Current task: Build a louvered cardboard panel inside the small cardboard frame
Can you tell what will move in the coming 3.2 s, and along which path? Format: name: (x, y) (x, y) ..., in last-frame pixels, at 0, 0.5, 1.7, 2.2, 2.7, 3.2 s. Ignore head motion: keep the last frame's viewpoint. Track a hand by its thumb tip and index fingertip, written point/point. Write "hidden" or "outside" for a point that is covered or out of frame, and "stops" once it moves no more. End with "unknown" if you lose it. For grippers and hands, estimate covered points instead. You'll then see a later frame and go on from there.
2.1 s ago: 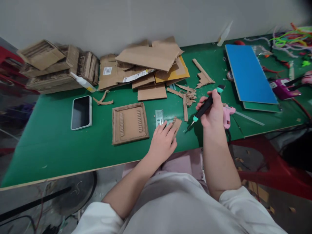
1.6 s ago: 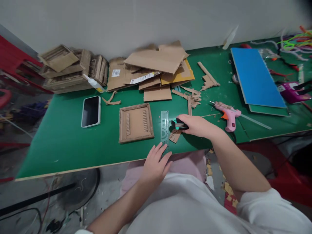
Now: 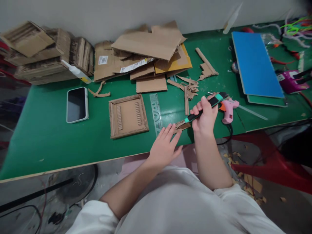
black and teal craft knife: (203, 110) (203, 111) (208, 110) (213, 110) (238, 109) (218, 113)
left hand: (181, 145)/(181, 131) (180, 145)/(181, 131) (180, 145)/(181, 131) (181, 145)/(180, 131) (180, 146)/(180, 133) (187, 146)/(187, 131)
right hand: (203, 96)/(207, 102) (202, 100)/(208, 103) (210, 100)/(215, 104) (216, 99)/(220, 104) (250, 99)/(248, 99) (228, 100)/(221, 107)

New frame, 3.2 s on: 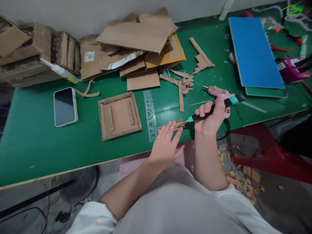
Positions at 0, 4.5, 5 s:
black and teal craft knife: (214, 109) hidden (204, 110)
left hand: (183, 145)/(182, 128) (67, 106)/(60, 100) (69, 105)/(45, 95)

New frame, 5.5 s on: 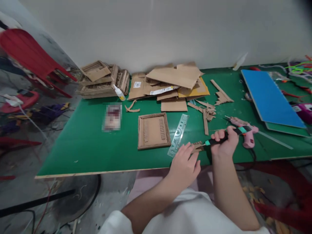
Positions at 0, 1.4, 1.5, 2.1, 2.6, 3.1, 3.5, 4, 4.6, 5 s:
black and teal craft knife: (225, 136) (231, 138) (232, 138) (233, 137) (233, 137) (233, 137) (233, 137) (232, 137) (231, 138) (238, 139)
left hand: (198, 163)/(200, 153) (110, 113)/(109, 107) (109, 114)/(110, 108) (113, 116)/(114, 112) (113, 117)/(114, 112) (113, 117)/(112, 111) (113, 117)/(112, 111) (208, 180)/(211, 166) (198, 169)/(202, 158) (200, 169)/(203, 158)
right hand: (228, 128)/(229, 131) (235, 130)/(235, 134) (235, 131)/(235, 134) (233, 131)/(234, 133) (233, 131)/(234, 134) (233, 131)/(234, 134) (233, 131)/(234, 134) (233, 130)/(234, 133) (237, 130)/(237, 134) (246, 131)/(242, 135)

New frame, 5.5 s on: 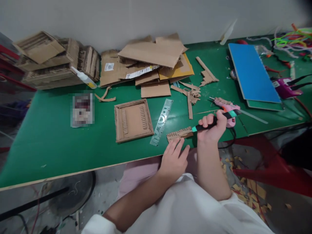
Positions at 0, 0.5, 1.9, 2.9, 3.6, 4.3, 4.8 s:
black and teal craft knife: (213, 123) (204, 123) (221, 125) (226, 122) (218, 122) (216, 121) (214, 121)
right hand: (219, 112)/(218, 115) (207, 113)/(209, 115) (230, 115)/(227, 119) (222, 114)/(225, 115) (226, 111)/(224, 115) (219, 111)/(220, 114) (219, 110)/(220, 114)

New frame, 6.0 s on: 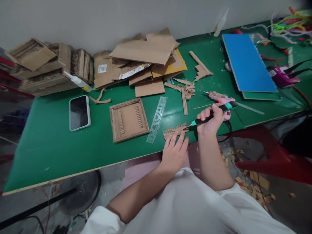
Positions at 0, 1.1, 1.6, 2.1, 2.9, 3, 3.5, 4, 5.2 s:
black and teal craft knife: (211, 115) (213, 116) (216, 115) (216, 116) (217, 116) (217, 115) (224, 115) (234, 117) (184, 107)
right hand: (215, 104)/(216, 108) (219, 105)/(218, 109) (219, 105)/(219, 109) (212, 107)/(216, 108) (219, 107)/(220, 109) (220, 107)/(220, 108) (225, 106)/(227, 109) (246, 106)/(238, 106) (177, 96)/(177, 95)

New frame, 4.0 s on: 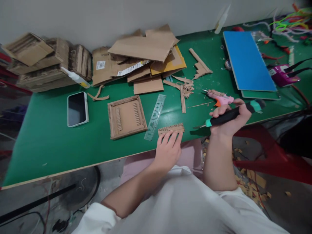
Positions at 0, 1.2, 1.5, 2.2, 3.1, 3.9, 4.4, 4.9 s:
black and teal craft knife: (231, 115) (182, 104) (181, 104) (182, 102) (186, 97) (199, 91) (203, 89) (205, 90)
left hand: (179, 145)/(183, 134) (179, 143)/(182, 132) (180, 143)/(182, 132) (179, 143)/(182, 132) (179, 143)/(182, 131) (181, 143)/(183, 133) (181, 122)/(179, 122) (175, 111)/(176, 105)
right hand: (243, 104)/(236, 104) (176, 94)/(175, 92) (173, 93)/(173, 91) (176, 92)/(173, 89) (179, 85)/(177, 83) (202, 74)/(201, 72) (222, 72)/(214, 71) (224, 76)/(218, 73)

